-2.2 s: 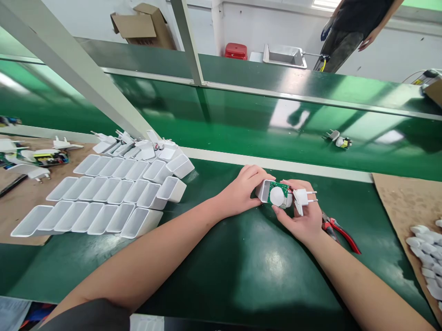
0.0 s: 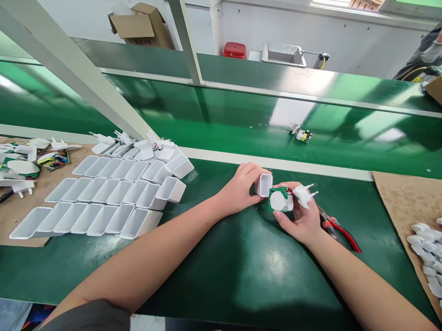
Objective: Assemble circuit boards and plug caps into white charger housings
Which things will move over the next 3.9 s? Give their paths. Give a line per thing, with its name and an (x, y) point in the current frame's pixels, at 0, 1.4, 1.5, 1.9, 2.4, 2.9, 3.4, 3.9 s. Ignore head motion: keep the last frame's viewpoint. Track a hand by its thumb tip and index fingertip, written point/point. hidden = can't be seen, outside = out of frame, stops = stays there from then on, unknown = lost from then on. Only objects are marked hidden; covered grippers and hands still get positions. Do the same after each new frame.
white charger housing: (264, 185) (266, 189) (266, 189) (268, 192) (268, 194) (267, 192) stops
green circuit board with wired white plug cap: (289, 198) (284, 200) (284, 200) (283, 208) (284, 213) (293, 200) (288, 198) (285, 200)
left hand: (265, 195)/(271, 178) (265, 202)/(274, 185) stops
right hand: (275, 212)/(282, 190) (274, 214)/(275, 193) (274, 215)/(275, 193) (273, 221)/(273, 201) (270, 224)/(272, 203) (278, 213)/(290, 190) (275, 207)/(285, 185) (273, 208)/(284, 186)

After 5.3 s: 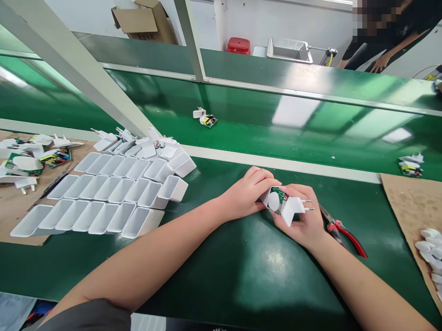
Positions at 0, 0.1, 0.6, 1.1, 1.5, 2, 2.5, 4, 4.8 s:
green circuit board with wired white plug cap: (285, 203) (283, 204) (289, 206) (290, 205) (287, 205) (294, 201) (289, 205) (286, 204) (284, 204)
left hand: (271, 201)/(282, 188) (270, 200)/(282, 188) (268, 198)/(281, 186) (269, 199)/(281, 186) (269, 199)/(281, 187) (267, 196)/(278, 181) (266, 192)/(277, 179) (268, 200)/(281, 185) (268, 200)/(281, 186)

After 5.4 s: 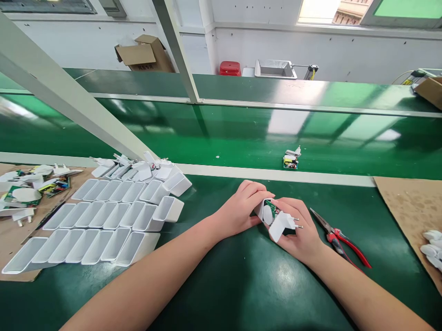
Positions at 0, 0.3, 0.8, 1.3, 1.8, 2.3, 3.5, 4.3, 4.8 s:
green circuit board with wired white plug cap: (278, 220) (279, 218) (277, 216) (278, 214) (278, 213) (280, 213) (279, 215) (279, 214) (281, 209)

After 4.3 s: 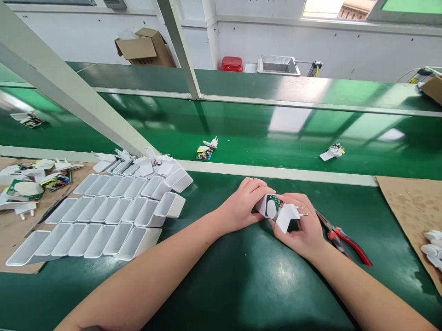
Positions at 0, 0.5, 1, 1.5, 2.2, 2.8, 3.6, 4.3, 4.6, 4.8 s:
left hand: (264, 212)/(275, 196) (263, 213)/(275, 195) (263, 213)/(275, 195) (265, 207)/(274, 192) (263, 205)/(271, 186) (265, 211)/(275, 192) stops

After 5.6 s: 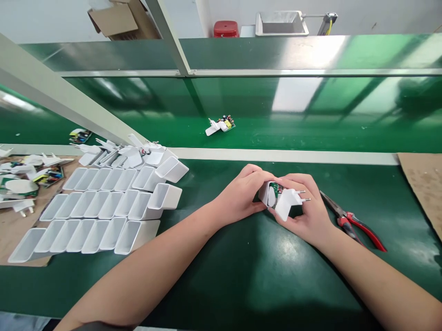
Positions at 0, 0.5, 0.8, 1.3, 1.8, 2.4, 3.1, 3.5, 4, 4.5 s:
white charger housing: (266, 193) (262, 178) (260, 184) (261, 187) (262, 188) (262, 187) (262, 187) (269, 184) (270, 189) (274, 181)
green circuit board with wired white plug cap: (282, 198) (267, 166) (272, 174) (272, 185) (271, 188) (270, 185) (269, 173) (279, 169) (275, 172) (284, 160)
left hand: (269, 203)/(279, 184) (273, 193)/(261, 171) (270, 194)/(265, 176) (268, 194)/(268, 179) (269, 192)/(270, 179) (268, 193)/(265, 182) (269, 195)/(259, 185) (281, 208)/(275, 171) (285, 214)/(262, 187) (283, 199)/(266, 177)
right hand: (274, 207)/(279, 180) (278, 206)/(278, 185) (277, 205)/(273, 187) (279, 209)/(268, 199) (278, 206)/(265, 205) (280, 206)/(267, 196) (271, 201)/(263, 187) (282, 186)/(279, 176) (284, 185)/(279, 181) (287, 186)/(283, 174)

